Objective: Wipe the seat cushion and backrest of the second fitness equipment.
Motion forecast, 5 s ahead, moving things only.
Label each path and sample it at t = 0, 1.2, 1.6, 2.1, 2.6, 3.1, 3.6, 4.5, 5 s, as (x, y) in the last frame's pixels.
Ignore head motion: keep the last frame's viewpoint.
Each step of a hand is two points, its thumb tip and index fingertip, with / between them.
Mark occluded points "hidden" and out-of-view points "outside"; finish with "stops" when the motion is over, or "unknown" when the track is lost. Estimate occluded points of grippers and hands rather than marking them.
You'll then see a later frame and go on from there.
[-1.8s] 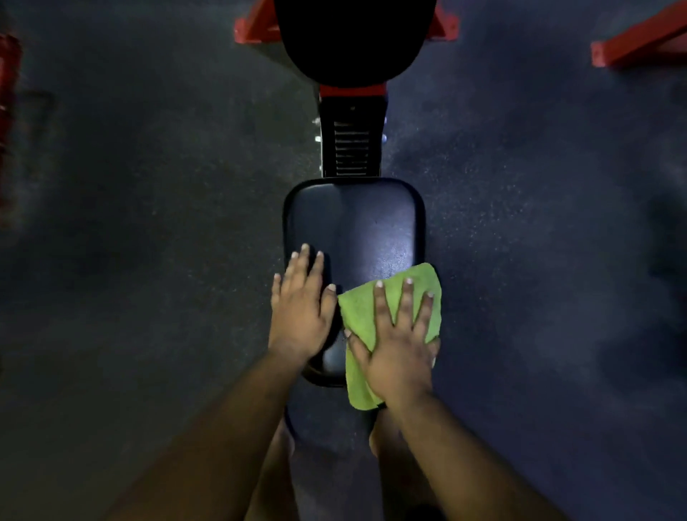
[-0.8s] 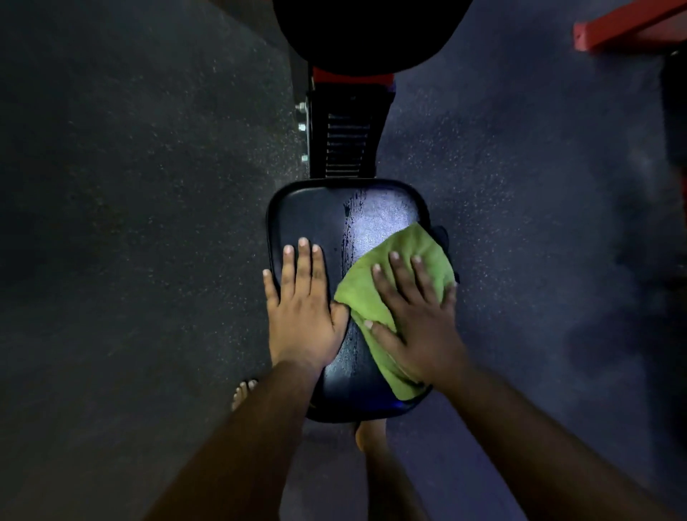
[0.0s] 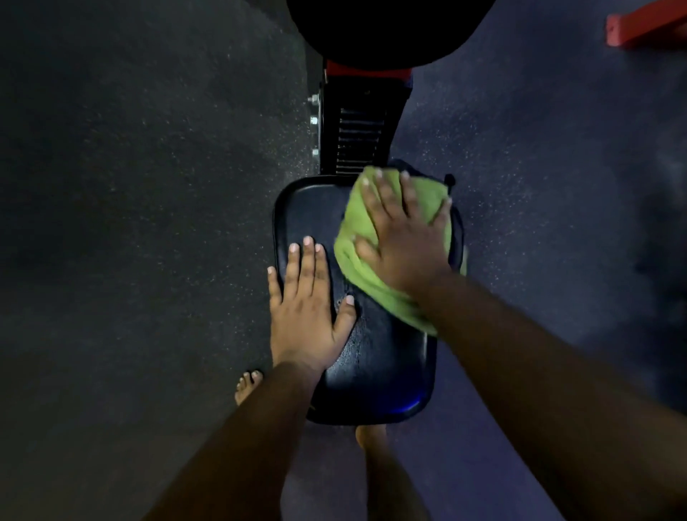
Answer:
green cleaning cloth: (398, 245) (375, 227) (345, 227) (341, 274) (376, 352) (410, 243) (404, 235) (382, 220) (351, 220)
left hand: (345, 294)/(314, 248) (331, 294)/(290, 249) (287, 307)/(254, 266) (263, 315)/(246, 271) (296, 314)/(274, 270) (345, 300)/(317, 249) (338, 304)/(316, 248) (341, 301)/(296, 247) (321, 295)/(271, 247)
right hand: (354, 235)/(365, 183) (324, 249)/(354, 194) (278, 228)/(306, 170) (274, 313)/(292, 244) (298, 386)/(324, 314) (382, 243)/(415, 195) (368, 249)/(389, 201) (330, 225)/(352, 169) (285, 230)/(305, 175)

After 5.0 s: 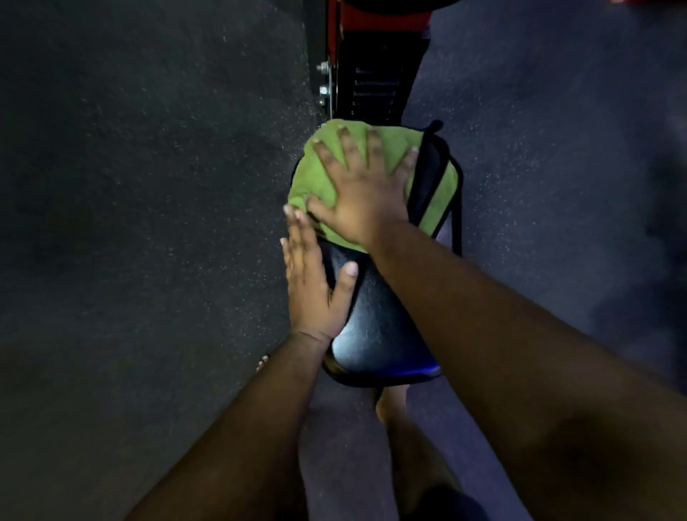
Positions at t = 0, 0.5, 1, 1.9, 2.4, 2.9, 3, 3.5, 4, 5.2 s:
green cleaning cloth: (370, 185) (418, 293) (421, 306) (330, 206) (390, 274) (394, 352) (388, 373) outside hidden hidden
left hand: (351, 254)/(295, 213) (350, 292)/(315, 247) (352, 286)/(318, 245) (340, 306)/(295, 269) (319, 319)/(277, 281) (349, 362)/(312, 321) (361, 392)/(342, 366) outside unknown
right hand: (306, 197)/(322, 142) (386, 333)/(379, 267) (385, 329)/(395, 266) (281, 235)/(275, 190) (355, 310)/(354, 249) (348, 388)/(350, 333) (361, 405)/(347, 355) outside unknown

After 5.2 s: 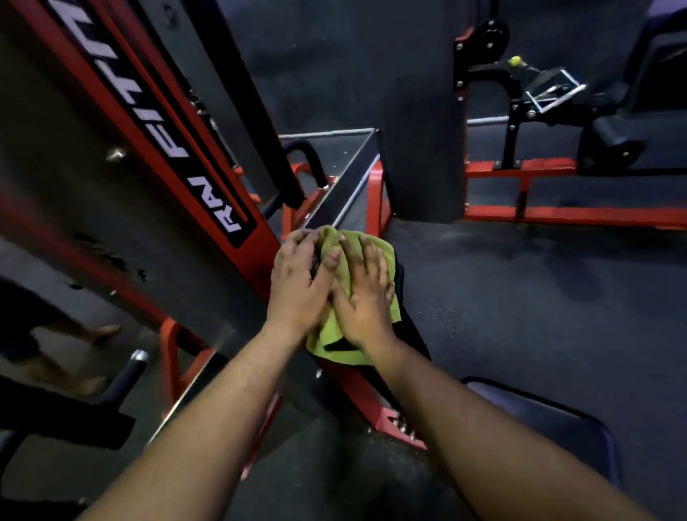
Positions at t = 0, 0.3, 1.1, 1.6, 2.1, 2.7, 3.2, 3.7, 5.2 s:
green cleaning cloth: (353, 294) (368, 322) (391, 324) (406, 340) (373, 322) (416, 382) (369, 308) (373, 324) (395, 361)
left hand: (334, 249)/(324, 233) (367, 276)/(352, 227) (377, 306)/(373, 265) (379, 306)/(376, 267) (384, 301)/(386, 242) (372, 300)/(374, 283) (379, 295)/(383, 236) (378, 291)/(383, 241) (380, 291)/(381, 235)
right hand: (332, 276)/(348, 235) (368, 303)/(384, 277) (383, 299)/(393, 280) (409, 322)/(415, 311) (367, 297)/(387, 274) (419, 360)/(425, 356) (351, 279)/(378, 250) (351, 313)/(374, 279) (380, 349)/(402, 327)

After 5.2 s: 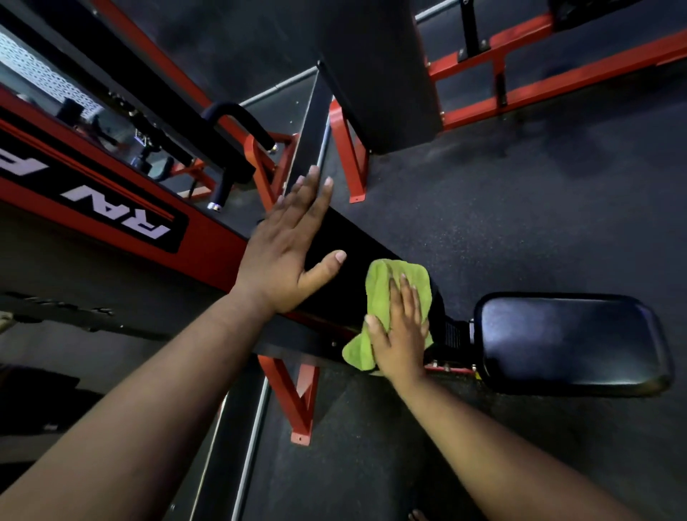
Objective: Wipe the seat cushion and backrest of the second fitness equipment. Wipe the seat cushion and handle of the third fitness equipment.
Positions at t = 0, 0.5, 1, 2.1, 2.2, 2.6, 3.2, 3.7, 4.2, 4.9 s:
green cleaning cloth: (393, 314) (314, 267) (306, 291) outside outside hidden hidden outside outside outside
left hand: (342, 248)/(323, 182) (266, 213)/(240, 165) (237, 250)/(229, 216) outside outside unknown
right hand: (371, 308)/(392, 274) (268, 257)/(272, 218) (275, 322)/(256, 276) outside outside unknown

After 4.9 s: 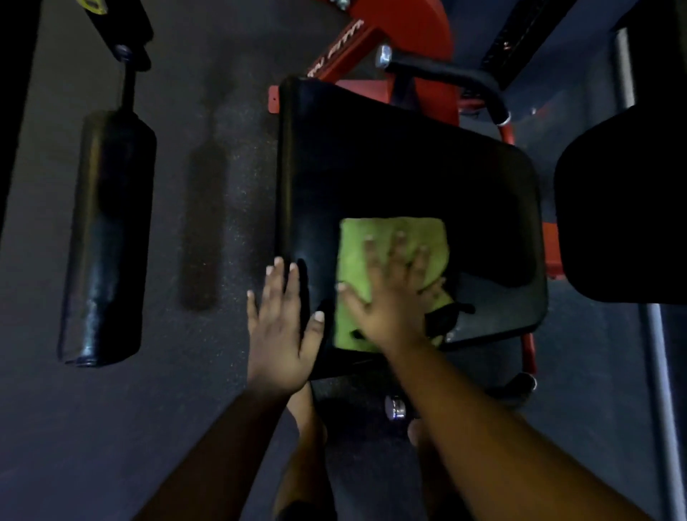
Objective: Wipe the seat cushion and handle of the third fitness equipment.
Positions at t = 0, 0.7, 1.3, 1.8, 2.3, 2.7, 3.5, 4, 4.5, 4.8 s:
green cleaning cloth: (394, 283) (482, 308) (499, 250) (495, 197) (500, 169) (493, 160) (458, 255) (415, 264) (377, 233) (333, 131)
left hand: (317, 311)/(294, 266) (409, 295)/(398, 248) (416, 253)/(406, 202) (414, 255)/(405, 205) (410, 255)/(402, 206) (410, 257)/(402, 206) (406, 249)/(391, 193) (331, 254)/(305, 211) (331, 247)/(294, 207) (326, 245)/(287, 204)
right hand: (347, 286)/(373, 241) (456, 313)/(477, 278) (462, 241)/(505, 211) (468, 187)/(498, 171) (474, 168)/(509, 150) (463, 159)/(491, 143) (425, 255)/(439, 219) (377, 273)/(389, 228) (341, 250)/(349, 200) (293, 139)/(304, 93)

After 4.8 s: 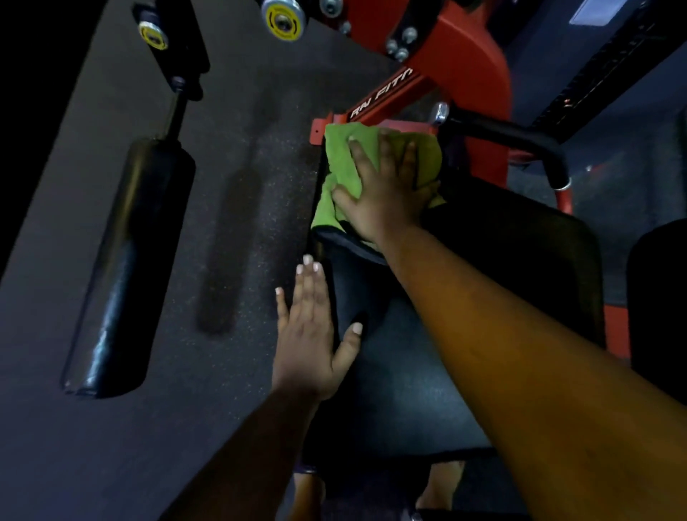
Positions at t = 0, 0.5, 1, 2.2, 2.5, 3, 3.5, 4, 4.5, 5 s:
green cleaning cloth: (377, 188) (354, 168) (370, 404) (555, 324) (560, 331) (559, 294) (558, 235) (419, 197) (358, 381) (396, 387)
left hand: (355, 318)/(317, 265) (348, 312)/(301, 266) (321, 397)/(300, 335) (475, 323)/(472, 263) (477, 325)/(473, 265) (479, 325)/(475, 264) (474, 324)/(469, 263) (370, 316)/(331, 260) (309, 363)/(277, 307) (375, 402)/(335, 335)
right hand: (333, 193)/(351, 145) (310, 187)/(321, 149) (344, 463)/(336, 390) (530, 314)/(556, 295) (539, 322)/(558, 300) (528, 287)/(563, 268) (529, 223)/(568, 211) (380, 190)/(410, 149) (319, 439)/(313, 374) (346, 439)/(355, 368)

